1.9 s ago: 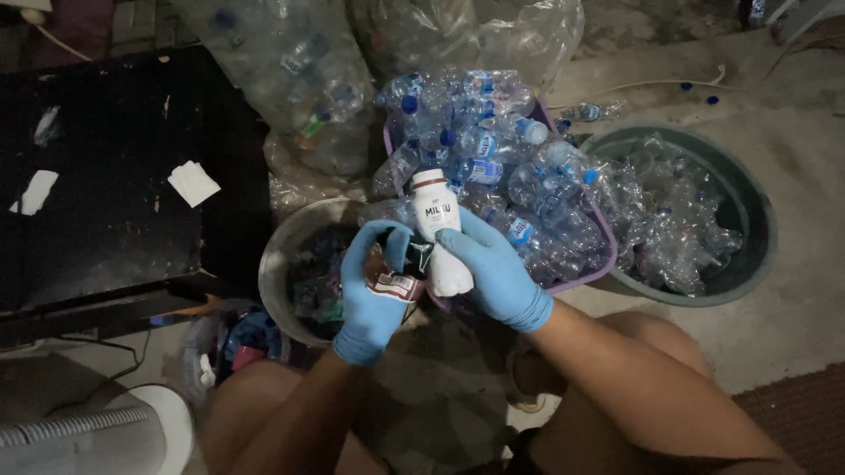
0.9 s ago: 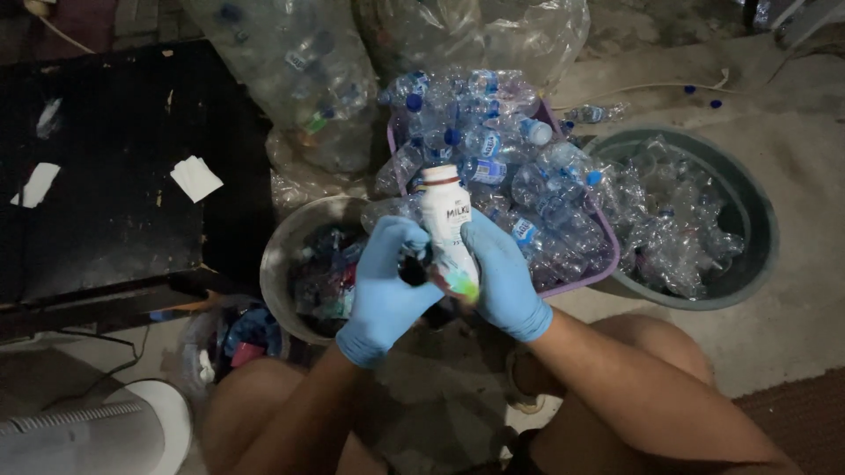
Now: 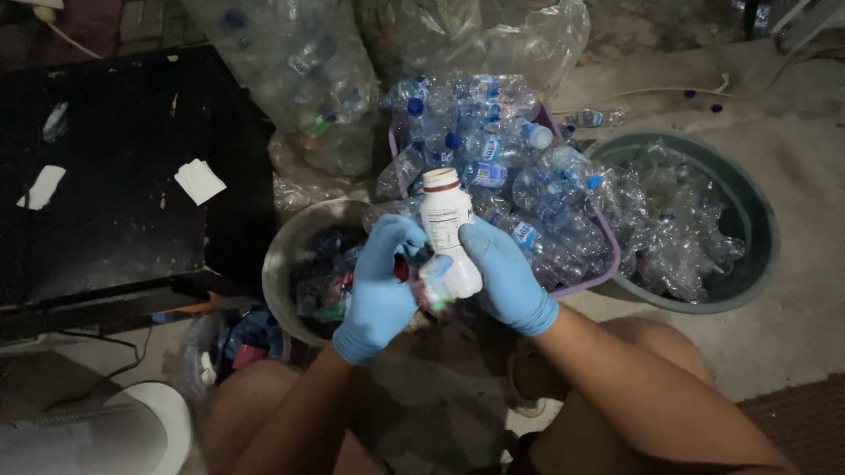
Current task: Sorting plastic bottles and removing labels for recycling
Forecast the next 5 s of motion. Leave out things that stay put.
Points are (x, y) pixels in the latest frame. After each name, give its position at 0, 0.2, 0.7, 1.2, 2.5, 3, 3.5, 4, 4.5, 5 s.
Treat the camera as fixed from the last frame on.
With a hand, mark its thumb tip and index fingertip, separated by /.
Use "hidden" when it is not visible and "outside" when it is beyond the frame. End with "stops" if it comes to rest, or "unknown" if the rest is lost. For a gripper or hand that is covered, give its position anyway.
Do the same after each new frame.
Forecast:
white Milku bottle: (450, 232) (446, 234) (442, 239) (453, 234) (456, 229) (441, 226) (446, 227) (441, 221) (444, 222) (433, 221)
printed plastic bottle label: (432, 285) (421, 280) (413, 278) (430, 286) (419, 287) (427, 274) (427, 280) (447, 276) (419, 273) (418, 257)
left hand: (442, 263)/(425, 239) (443, 255)/(423, 256) (412, 255)/(403, 245) (439, 262)/(435, 260) (425, 256)/(417, 240) (442, 246)/(427, 240) (439, 281)/(408, 226) (417, 231)/(416, 236) (444, 268)/(400, 221) (425, 227)/(411, 235)
right hand: (455, 224)/(441, 220) (463, 228)/(452, 221) (442, 232)/(432, 223) (458, 223)/(444, 217) (472, 216)/(457, 218) (442, 243)/(445, 197) (454, 263)/(450, 197) (450, 258)/(448, 193) (468, 224)/(448, 192) (445, 237)/(462, 176)

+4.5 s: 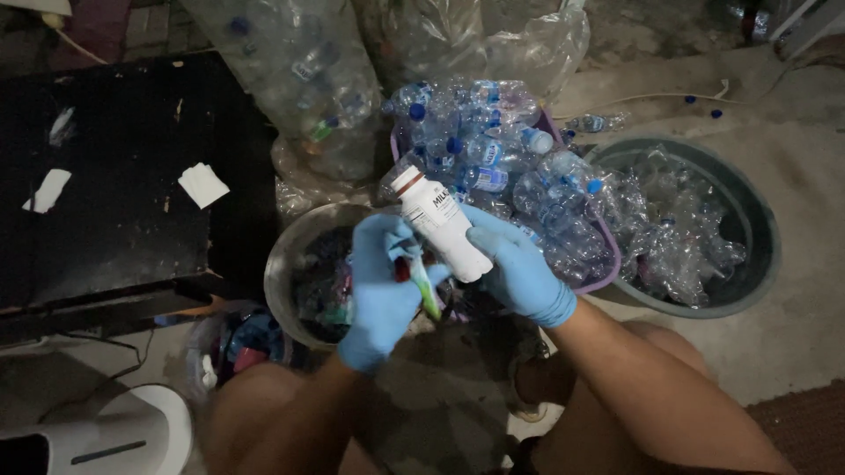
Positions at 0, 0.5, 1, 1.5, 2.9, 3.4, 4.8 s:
white Milku bottle: (444, 227) (433, 226) (433, 239) (447, 232) (447, 232) (430, 211) (438, 233)
printed plastic bottle label: (419, 277) (417, 262) (424, 270) (428, 255) (419, 292) (417, 269) (402, 281)
left hand: (443, 273)/(400, 226) (424, 232)/(410, 240) (416, 235)/(408, 242) (429, 243)/(406, 232) (428, 244)/(415, 240) (425, 237)/(403, 224) (369, 221)/(371, 229)
right hand: (467, 229)/(447, 197) (444, 242)/(462, 181) (444, 265)/(432, 217) (461, 242)/(443, 211) (474, 230)/(441, 218) (442, 247)/(443, 196) (454, 242)/(440, 221)

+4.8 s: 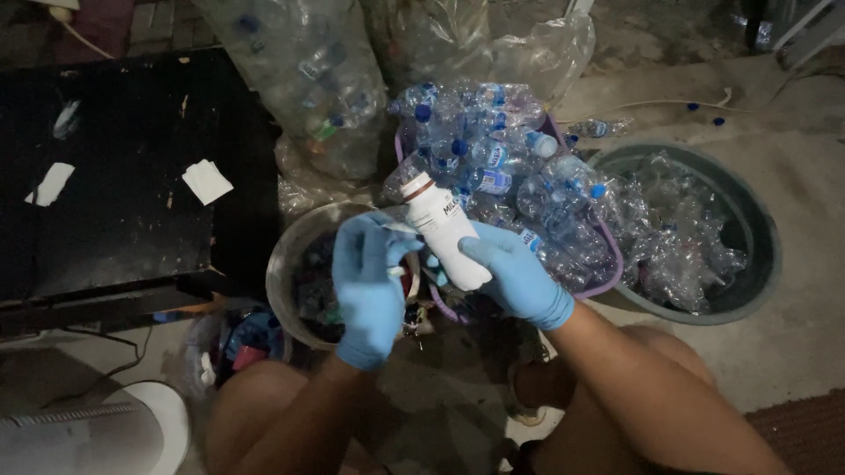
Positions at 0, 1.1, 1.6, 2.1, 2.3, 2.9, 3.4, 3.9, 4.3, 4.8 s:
printed plastic bottle label: (411, 281) (405, 331) (406, 316) (411, 322) (416, 321) (411, 320) (416, 328) (400, 311) (414, 321) (415, 326)
small black cutter: hidden (396, 249) (409, 239) (396, 249) (405, 255) (406, 246) (399, 255) (402, 252) (404, 250) (401, 259)
left hand: (379, 221)/(380, 228) (415, 237)/(411, 243) (417, 242)/(392, 221) (425, 236)/(412, 239) (432, 242)/(420, 243) (442, 263)/(407, 224) (423, 239)/(415, 249) (391, 226)/(389, 228) (447, 250)/(410, 229) (425, 237)/(412, 249)
right hand: (463, 243)/(449, 222) (427, 274)/(444, 188) (446, 274)/(441, 214) (446, 262)/(454, 192) (438, 261)/(453, 195) (461, 253)/(451, 211) (436, 271)/(456, 189) (447, 289)/(437, 222) (448, 283)/(439, 225) (438, 260)/(457, 183)

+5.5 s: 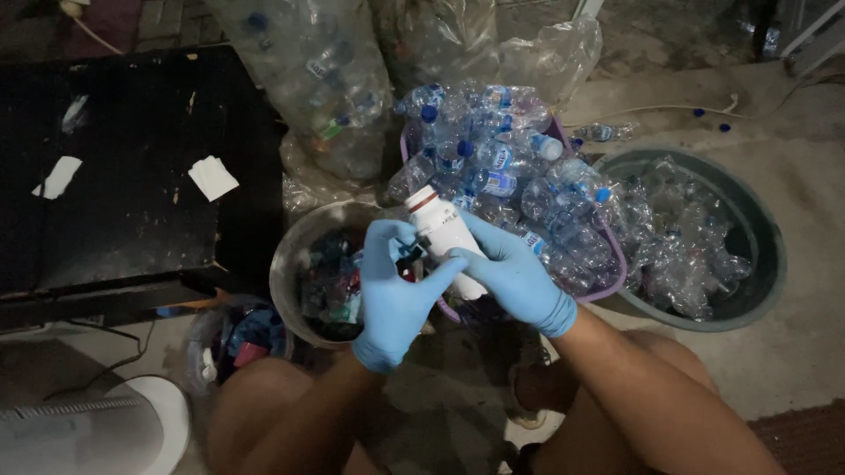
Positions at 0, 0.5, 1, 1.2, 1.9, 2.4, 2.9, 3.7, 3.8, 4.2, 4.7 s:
white Milku bottle: (449, 243) (453, 247) (443, 242) (448, 234) (448, 247) (451, 243) (453, 247) (461, 255) (459, 254) (445, 240) (461, 259)
small black cutter: (409, 252) (400, 262) (398, 259) (412, 259) (416, 241) (412, 249) (397, 248) (410, 249) (404, 255) (423, 262) (425, 258)
left hand: (466, 259)/(416, 232) (422, 236)/(415, 242) (417, 241)/(411, 242) (440, 247)/(425, 252) (405, 234)/(401, 231) (442, 261)/(391, 209) (423, 233)/(418, 231) (448, 251)/(415, 233) (436, 242)/(420, 240) (444, 245)/(433, 252) (466, 274)/(422, 232)
right hand: (450, 257)/(447, 212) (463, 256)/(449, 221) (458, 248)/(458, 202) (446, 272)/(472, 179) (437, 276)/(444, 201) (449, 265)/(450, 202) (461, 265)/(451, 214) (477, 259)/(453, 223) (460, 264)/(445, 226) (448, 270)/(460, 188) (441, 285)/(445, 215)

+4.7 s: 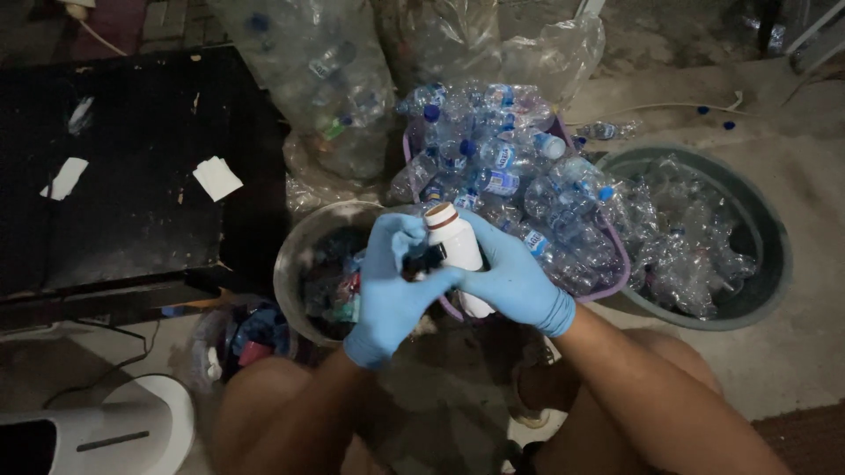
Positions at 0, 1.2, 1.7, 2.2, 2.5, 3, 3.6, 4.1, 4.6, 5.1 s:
white Milku bottle: (461, 259) (450, 238) (453, 246) (457, 260) (446, 250) (449, 238) (449, 259) (449, 241) (450, 244) (454, 259)
printed plastic bottle label: (424, 323) (420, 322) (420, 321) (421, 321) (417, 321) (419, 324) (419, 322) (415, 318) (406, 320) (404, 320)
small black cutter: (425, 257) (400, 242) (420, 242) (392, 245) (390, 240) (411, 253) (390, 255) (406, 248) (395, 247) hidden
left hand: (466, 273)/(422, 232) (418, 238)/(415, 235) (453, 247)/(421, 233) (403, 233)/(401, 235) (409, 230)/(407, 231) (453, 246)/(420, 228) (408, 230)/(413, 230) (445, 242)/(412, 220) (429, 237)/(417, 232) (401, 231)/(399, 231)
right hand: (441, 284)/(445, 214) (452, 258)/(460, 187) (462, 266)/(449, 200) (461, 254)/(445, 214) (470, 240)/(462, 198) (440, 278)/(456, 195) (452, 286)/(443, 199) (445, 264)/(453, 199) (459, 261)/(454, 198) (466, 261)/(445, 208)

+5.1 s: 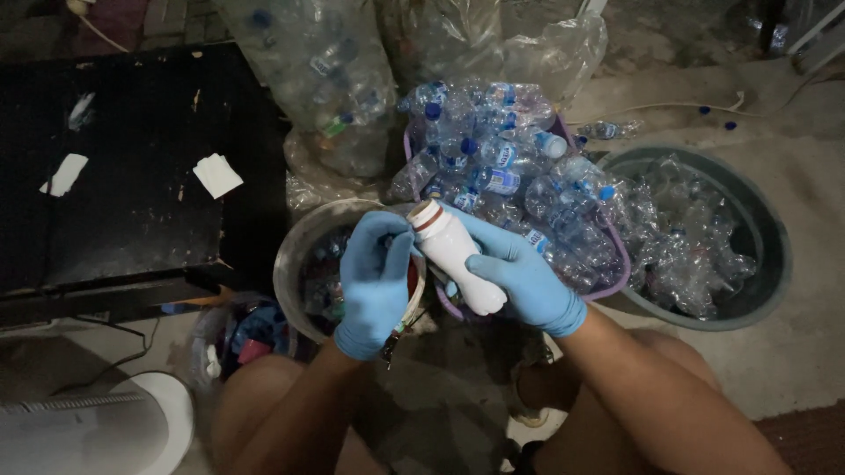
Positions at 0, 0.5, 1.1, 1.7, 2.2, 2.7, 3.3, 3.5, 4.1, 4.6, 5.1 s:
white Milku bottle: (457, 257) (462, 250) (460, 255) (464, 279) (469, 275) (465, 273) (463, 266) (472, 257) (475, 230) (448, 226) (408, 267)
printed plastic bottle label: (407, 318) (402, 318) (396, 320) (420, 322) (403, 327) (401, 325) (404, 324) (392, 306) (400, 305) (379, 296) hidden
left hand: (405, 229)/(403, 229) (431, 240)/(415, 221) (408, 237)/(404, 240) (432, 236)/(430, 240) (456, 251)/(437, 225) (431, 247)/(427, 242) (440, 242)/(425, 229) (401, 226)/(399, 215) (411, 319)/(396, 321) (353, 280)/(340, 277) (395, 249)/(394, 226)
right hand: (469, 259)/(448, 206) (473, 256)/(453, 212) (478, 248)/(441, 218) (447, 276)/(439, 215) (460, 273)/(443, 206) (449, 274)/(446, 208) (456, 263)/(450, 211) (471, 252)/(457, 194) (467, 223)/(476, 176) (439, 221)/(442, 173) (397, 281)/(393, 227)

